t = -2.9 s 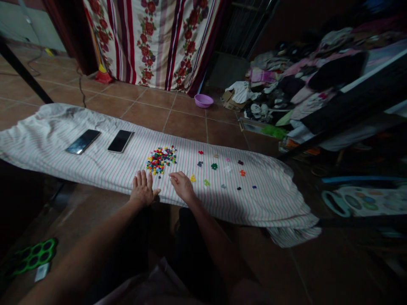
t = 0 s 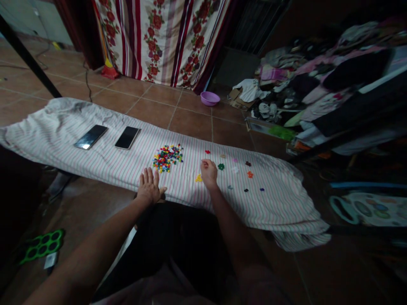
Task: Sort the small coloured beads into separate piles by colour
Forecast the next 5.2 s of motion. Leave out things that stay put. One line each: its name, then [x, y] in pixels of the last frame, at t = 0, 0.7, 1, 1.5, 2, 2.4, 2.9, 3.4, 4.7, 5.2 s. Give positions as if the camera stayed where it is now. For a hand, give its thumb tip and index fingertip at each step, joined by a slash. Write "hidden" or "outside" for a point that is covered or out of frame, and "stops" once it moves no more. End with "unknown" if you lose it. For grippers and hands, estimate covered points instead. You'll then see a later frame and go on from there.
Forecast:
small yellow bead: hidden hidden [168, 171] [172, 171] [202, 175] [200, 174] [198, 175] [196, 175] [197, 176] hidden
small dark green bead: hidden hidden hidden hidden hidden hidden hidden hidden [170, 167] [189, 165]
right hand: [203, 165]/[200, 162] [169, 172]/[167, 171] [169, 171]/[168, 170] [175, 174]/[171, 170] [204, 177]/[200, 174] [204, 178]/[198, 173] [201, 181]/[196, 174] [201, 178]/[195, 174] [170, 169]/[167, 168] [190, 167]/[188, 166]

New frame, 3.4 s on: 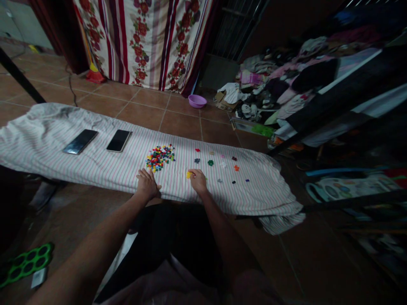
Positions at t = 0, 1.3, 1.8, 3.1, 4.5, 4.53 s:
small dark green bead: hidden [164, 166] [181, 163] [212, 166] hidden hidden
right hand: [193, 175]/[187, 172] [163, 168]/[161, 167] [183, 165]/[180, 164] [215, 168]/[211, 165] [161, 170]/[159, 168] [161, 170]/[159, 169]

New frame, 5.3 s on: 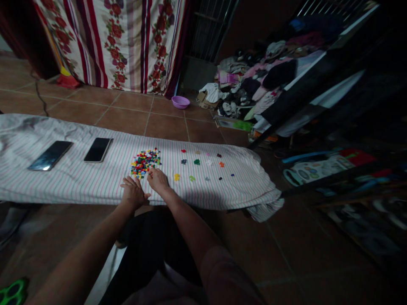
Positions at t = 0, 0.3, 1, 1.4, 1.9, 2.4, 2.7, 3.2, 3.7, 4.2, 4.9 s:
small dark green bead: [149, 171] [154, 172] [191, 166] [199, 164] [197, 164] hidden hidden hidden hidden hidden hidden
small dark blue bead: hidden hidden [160, 164] [160, 164] [160, 164] [160, 164] [160, 164] [160, 163] [161, 164] [165, 161] [203, 165]
right hand: [150, 176]/[148, 174] [156, 176]/[152, 173] [193, 168]/[189, 165] [201, 168]/[197, 165] [200, 168]/[196, 166] [196, 167]/[192, 164] [178, 163]/[174, 162] [162, 165]/[160, 163] [163, 166]/[161, 164] [168, 165]/[164, 163] [205, 168]/[201, 166]

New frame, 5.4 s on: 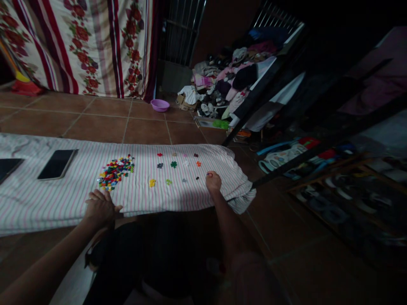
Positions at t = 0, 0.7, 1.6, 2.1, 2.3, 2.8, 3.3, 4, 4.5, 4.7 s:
left hand: [119, 204]/[103, 192] [109, 207]/[103, 196] [115, 186]/[99, 178] [107, 181]/[103, 173] stops
right hand: [210, 177]/[208, 174] [211, 177]/[210, 173] [182, 171]/[179, 169] [127, 179]/[117, 177] [122, 178]/[112, 174] [120, 177]/[118, 174] stops

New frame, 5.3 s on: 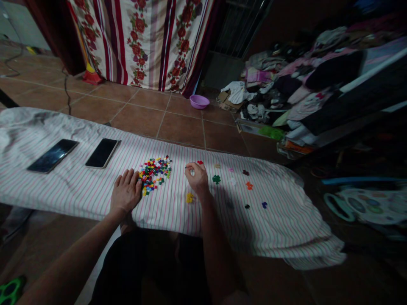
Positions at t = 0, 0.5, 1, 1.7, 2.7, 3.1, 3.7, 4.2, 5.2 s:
small grey bead: [186, 169] [203, 177] [203, 178] hidden hidden hidden hidden hidden hidden
small grey bead: hidden hidden hidden hidden [149, 178] [149, 179] [177, 170] [198, 172] [199, 175]
right hand: [188, 170]/[185, 168] [206, 179]/[202, 177] [206, 181]/[202, 180] [193, 176]/[190, 175] [149, 180]/[151, 181] [150, 179]/[150, 181] [180, 174]/[176, 171] [200, 175]/[197, 172] [202, 175]/[197, 174]

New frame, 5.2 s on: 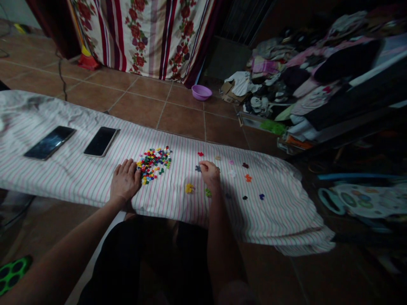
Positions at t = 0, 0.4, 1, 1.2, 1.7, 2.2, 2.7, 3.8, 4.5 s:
small grey bead: hidden hidden hidden hidden [143, 169] [151, 168] [175, 166] [202, 165] [200, 166]
right hand: [202, 166]/[198, 165] [190, 164]/[187, 162] [148, 170]/[147, 172] [149, 171]/[145, 170] [147, 170]/[144, 170] [155, 171]/[150, 169] [177, 167]/[173, 165] [206, 168]/[199, 163] [165, 166]/[160, 164]

